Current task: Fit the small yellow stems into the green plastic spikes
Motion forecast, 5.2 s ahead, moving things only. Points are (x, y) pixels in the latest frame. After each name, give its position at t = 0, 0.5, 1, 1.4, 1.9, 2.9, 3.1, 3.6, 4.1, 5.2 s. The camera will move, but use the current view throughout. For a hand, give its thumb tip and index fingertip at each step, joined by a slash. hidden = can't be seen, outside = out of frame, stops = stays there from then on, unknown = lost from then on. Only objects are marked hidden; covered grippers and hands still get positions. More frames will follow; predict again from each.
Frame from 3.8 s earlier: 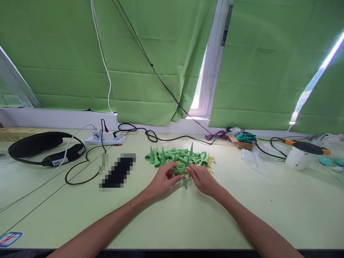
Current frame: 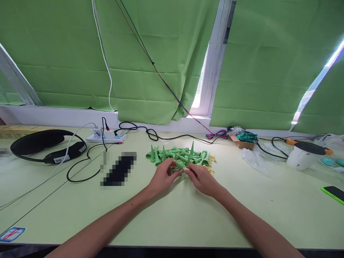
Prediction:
green plastic spike piece: (180, 166) (180, 166) (181, 168) (183, 172) (184, 171) (179, 168) (179, 171) (181, 174) (181, 173) (181, 171)
left hand: (183, 169)/(179, 169) (183, 168)/(183, 176) (181, 163)/(182, 176) (183, 170)/(177, 178) (184, 175)/(183, 169) (183, 167)/(181, 176) (179, 161)/(179, 178) (183, 166)/(181, 178) (183, 170)/(179, 176) (182, 171)/(181, 174)

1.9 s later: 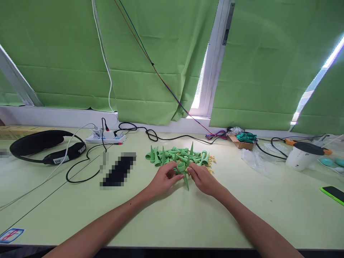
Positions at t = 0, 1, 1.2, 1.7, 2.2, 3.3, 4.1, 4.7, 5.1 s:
left hand: (184, 175)/(182, 170) (183, 168)/(180, 177) (179, 162)/(178, 179) (182, 166)/(180, 179) (182, 170)/(179, 177) (182, 171)/(180, 175) (181, 171)/(183, 167) (179, 163)/(178, 177) (181, 164)/(182, 181)
right hand: (189, 169)/(192, 176) (187, 171)/(186, 176) (186, 171)/(184, 176) (186, 171)/(188, 178) (187, 172)/(192, 178) (187, 171)/(193, 178) (187, 171)/(189, 176) (188, 168)/(188, 174) (187, 169)/(185, 173)

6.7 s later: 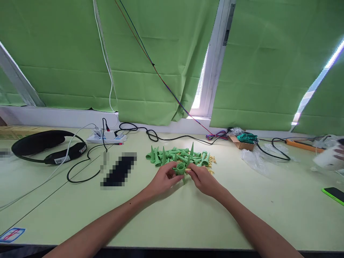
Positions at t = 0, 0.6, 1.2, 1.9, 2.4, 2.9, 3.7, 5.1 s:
left hand: (184, 176)/(183, 169) (182, 173)/(181, 165) (182, 167)/(180, 175) (177, 160)/(179, 178) (179, 163)/(181, 177) (183, 169)/(179, 177) (185, 177)/(181, 177) (183, 175)/(184, 172)
right hand: (188, 171)/(191, 177) (187, 171)/(189, 177) (187, 170)/(184, 173) (185, 173)/(184, 176) (186, 171)/(186, 176) (188, 170)/(190, 176) (189, 170)/(193, 176) (188, 169)/(193, 177)

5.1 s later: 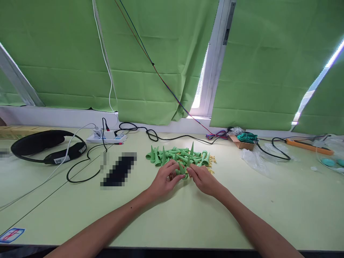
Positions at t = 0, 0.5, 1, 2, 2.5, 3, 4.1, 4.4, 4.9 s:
left hand: (183, 175)/(184, 172) (182, 169)/(179, 167) (182, 164)/(183, 183) (184, 174)/(182, 181) (183, 176)/(182, 179) (186, 175)/(180, 179) (181, 168)/(182, 180) (182, 170)/(179, 180) (184, 176)/(185, 181)

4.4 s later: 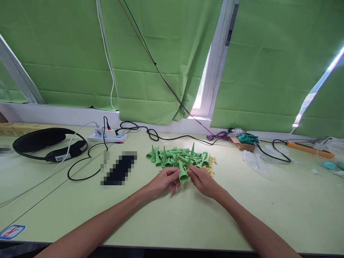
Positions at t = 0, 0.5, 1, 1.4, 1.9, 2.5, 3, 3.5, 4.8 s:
left hand: (182, 170)/(180, 180) (184, 177)/(185, 181) (182, 178)/(189, 178) (185, 177)/(182, 185) (187, 178)/(182, 185) (185, 172)/(180, 180) (186, 174)/(181, 178) (182, 174)/(184, 177) (185, 173)/(182, 172)

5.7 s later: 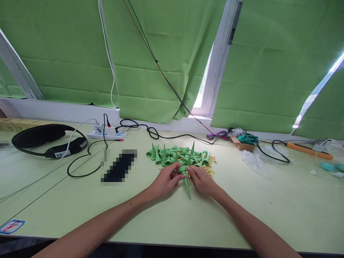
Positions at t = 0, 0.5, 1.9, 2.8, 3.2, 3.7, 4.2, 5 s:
left hand: (186, 175)/(184, 172) (186, 175)/(184, 171) (188, 178)/(185, 169) (188, 178)/(184, 170) (187, 178)/(184, 170) (188, 178)/(184, 170) (188, 178)/(184, 170) (188, 184)/(186, 170)

